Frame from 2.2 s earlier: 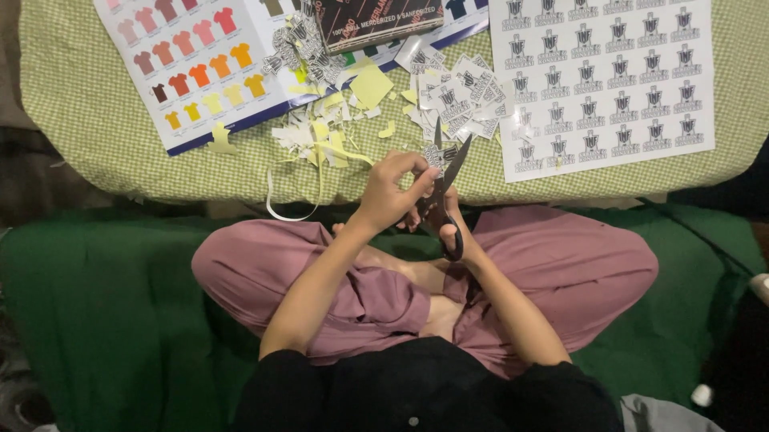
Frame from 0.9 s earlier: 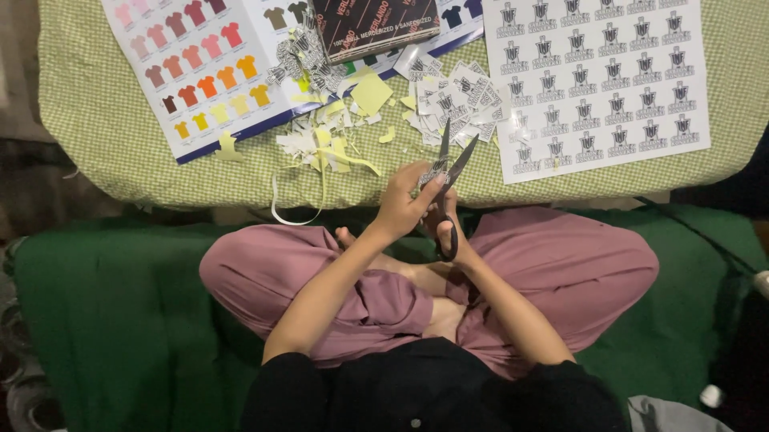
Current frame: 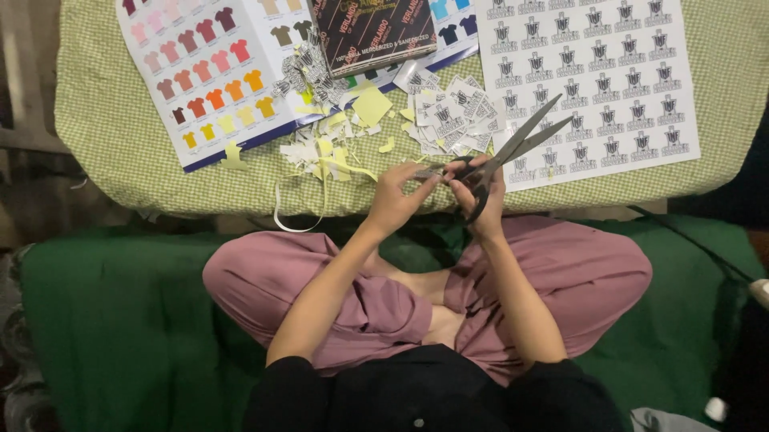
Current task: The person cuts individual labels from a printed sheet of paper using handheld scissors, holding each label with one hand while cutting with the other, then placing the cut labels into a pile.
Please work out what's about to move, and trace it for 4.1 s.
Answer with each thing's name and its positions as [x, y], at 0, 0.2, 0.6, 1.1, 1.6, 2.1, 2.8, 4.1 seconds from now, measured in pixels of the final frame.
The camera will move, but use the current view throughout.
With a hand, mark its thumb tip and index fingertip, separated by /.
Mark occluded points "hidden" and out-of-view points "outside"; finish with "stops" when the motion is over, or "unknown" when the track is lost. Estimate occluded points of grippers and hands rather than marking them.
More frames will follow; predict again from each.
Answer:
black-handled scissors: [495, 164] [488, 163] [485, 157] [493, 152] [490, 157] [491, 161] [445, 187] [433, 196]
small printed logo label: [430, 173] [435, 177] [440, 171] [435, 167] [436, 164] [440, 172] [417, 144] [431, 161]
left hand: [440, 177]/[433, 180] [442, 182]/[434, 184] [445, 181]/[433, 188] [429, 162]/[433, 183] [443, 165]/[435, 179] [444, 176]/[430, 181] [413, 155]/[411, 169] [428, 175]/[424, 189]
right hand: [452, 181]/[475, 164] [449, 180]/[468, 165] [449, 175]/[468, 160] [449, 174]/[469, 159] [452, 175]/[470, 161] [452, 186]/[469, 167] [433, 227]/[424, 193] [430, 230]/[431, 174]

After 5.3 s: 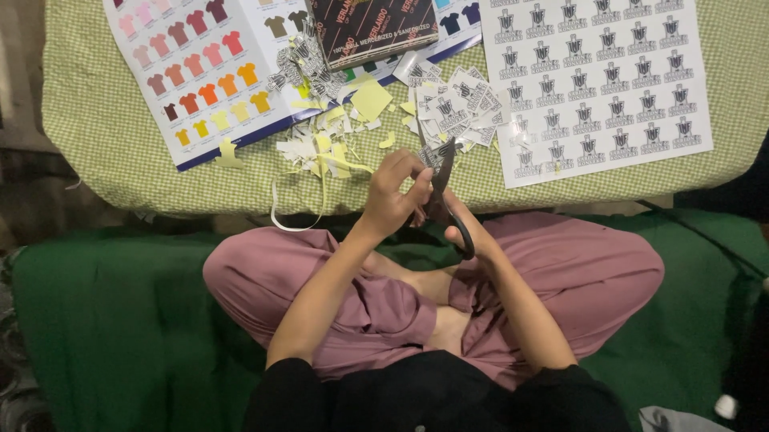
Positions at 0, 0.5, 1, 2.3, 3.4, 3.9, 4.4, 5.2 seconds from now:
black-handled scissors: [437, 193] [437, 193] [438, 192] [436, 195] [438, 197] [439, 197] [441, 196] [488, 165]
small printed logo label: [434, 156] [431, 157] [432, 157] [419, 178] [423, 179] [427, 180] [429, 185] [437, 188]
left hand: [434, 169]/[425, 182] [431, 168]/[425, 178] [432, 168]/[425, 180] [429, 175]/[425, 194] [438, 183]/[425, 206] [439, 183]/[423, 210] [442, 188]/[424, 210] [447, 201]/[424, 209]
right hand: [446, 236]/[429, 174] [448, 236]/[424, 179] [450, 244]/[415, 203] [449, 235]/[410, 203] [451, 236]/[429, 182] [452, 234]/[433, 185] [461, 230]/[433, 190] [453, 190]/[472, 172]

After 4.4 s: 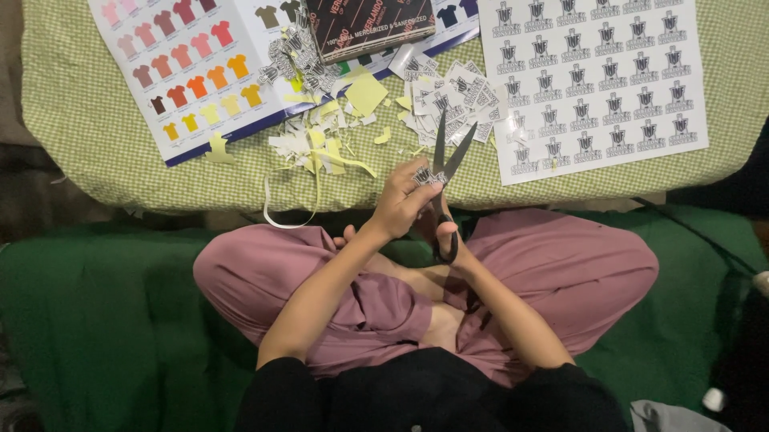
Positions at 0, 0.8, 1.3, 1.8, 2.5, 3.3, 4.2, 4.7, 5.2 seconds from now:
black-handled scissors: [440, 190] [488, 158] [500, 152] [516, 145] [584, 140] [513, 64] [525, 72] [520, 96] [482, 76]
small printed logo label: [429, 178] [436, 181] [444, 170] [298, 68] hidden hidden hidden hidden hidden
pile of cut white labels: [453, 100] [453, 100] [453, 100] [453, 100] [473, 94] [444, 94] [438, 106] [455, 103] [475, 97]
yellow and white paper scraps: [311, 134] [311, 134] [311, 134] [311, 134] [311, 134] [311, 134] [326, 140] [321, 132] [321, 132]
left hand: [443, 181]/[424, 203] [446, 195]/[423, 203] [444, 171]/[429, 189] [321, 71]/[300, 63] [463, 125]/[452, 79] [480, 184]/[474, 153] [432, 146]/[413, 113] [427, 146]/[414, 110] [423, 172]/[404, 130]
right hand: [460, 225]/[432, 183] [452, 183]/[471, 165] [454, 172]/[480, 156] [469, 161]/[493, 149] [555, 156]/[567, 126] [498, 65]/[498, 54] [482, 82]/[503, 66] [479, 113]/[484, 84] [447, 98]/[449, 61]

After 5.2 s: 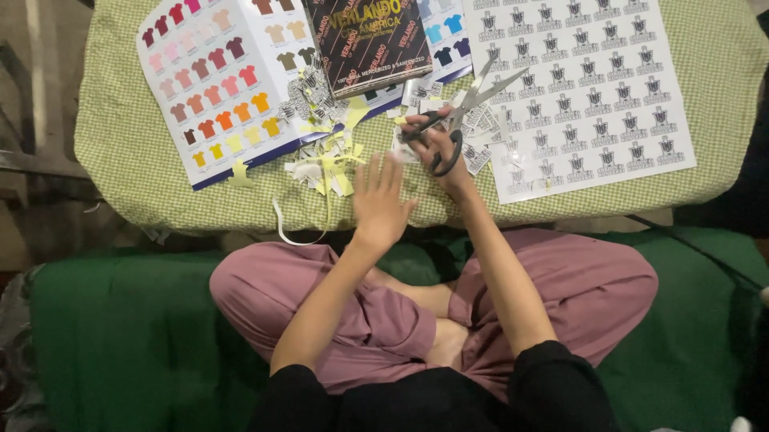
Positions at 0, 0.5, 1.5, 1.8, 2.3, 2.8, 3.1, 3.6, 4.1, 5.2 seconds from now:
black-handled scissors: [461, 112] [468, 116] [470, 114] [508, 99] [520, 130] [519, 132] [517, 134] [516, 135] [517, 140] [497, 146]
pile of cut white labels: [454, 125] [465, 126] [471, 134] [453, 128] [453, 128] [453, 128] [453, 128] [464, 126] [468, 130] [465, 132]
left hand: [417, 198]/[399, 162] [412, 155]/[394, 123] [411, 150]/[366, 121] [385, 137]/[379, 134] [475, 217]/[472, 172] [417, 191]/[388, 151] [424, 181]/[397, 134] [440, 164]/[422, 133] [436, 169]/[426, 138] [396, 167]/[369, 140]
right hand: [432, 129]/[434, 103] [437, 135]/[451, 115] [435, 134]/[450, 116] [489, 109]/[489, 97] [505, 143]/[491, 123] [491, 147]/[501, 129] [488, 149]/[497, 131] [484, 151]/[495, 135] [479, 161]/[495, 140] [460, 164]/[476, 141]

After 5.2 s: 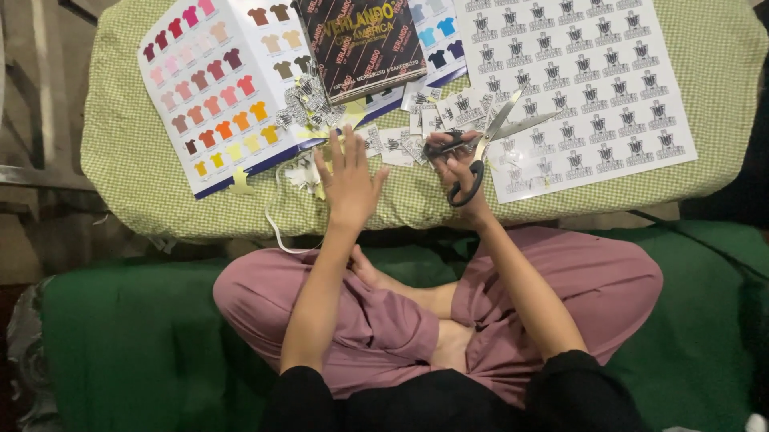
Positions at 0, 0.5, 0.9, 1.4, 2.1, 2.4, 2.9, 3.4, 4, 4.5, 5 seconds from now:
black-handled scissors: [485, 139] [488, 144] [488, 139] [475, 138] [484, 138] [433, 196] [433, 198] stops
square printed logo label: [368, 140] [378, 144] [401, 149] [426, 160] [415, 149] [400, 142] [422, 159] [424, 160] [423, 162] [424, 161] [428, 166]
left hand: [387, 166]/[359, 141] [404, 164]/[393, 141] [399, 145]/[392, 142] [418, 165]/[413, 171] [410, 162]/[407, 167] [393, 154]/[397, 163] [425, 182]/[411, 192] [415, 176]/[411, 191] [412, 176]/[411, 192] [413, 177]/[411, 193] [417, 181]/[411, 195]
right hand: [450, 159]/[465, 136] [455, 160]/[466, 138] [452, 162]/[466, 138] [436, 165]/[457, 148] [454, 167]/[462, 148] [415, 226]/[420, 201] [426, 234]/[423, 215] [425, 237]/[420, 218] [424, 243]/[411, 219] [429, 241]/[414, 217] [438, 241]/[416, 217]

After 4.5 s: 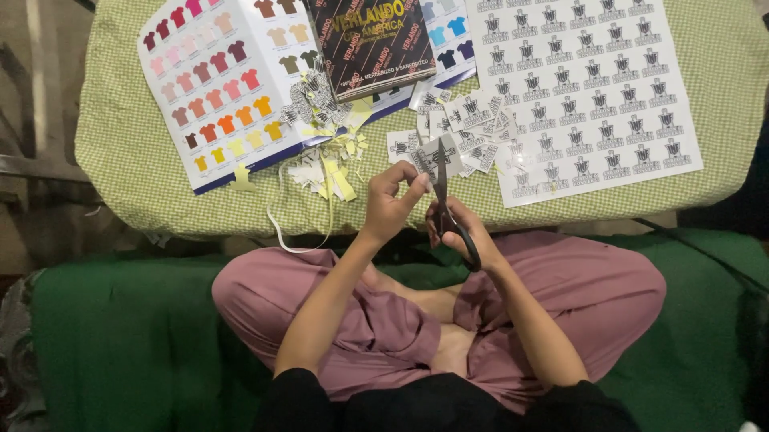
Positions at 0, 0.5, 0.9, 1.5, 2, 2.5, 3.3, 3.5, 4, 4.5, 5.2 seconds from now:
black-handled scissors: [442, 198] [444, 202] [442, 203] [437, 206] [439, 207] stops
square printed logo label: [439, 157] [442, 162] [443, 167] [434, 164] [438, 170] [434, 167] [437, 171] [438, 173] [440, 176] stops
right hand: [439, 240]/[424, 214] [449, 241]/[426, 214] [456, 246]/[427, 219] [452, 249]/[415, 216] [457, 250]/[417, 218] [449, 251]/[413, 219] [455, 252]/[415, 214] [449, 256]/[418, 207] [450, 253]/[421, 218] [454, 255]/[419, 230] [456, 254]/[421, 230]

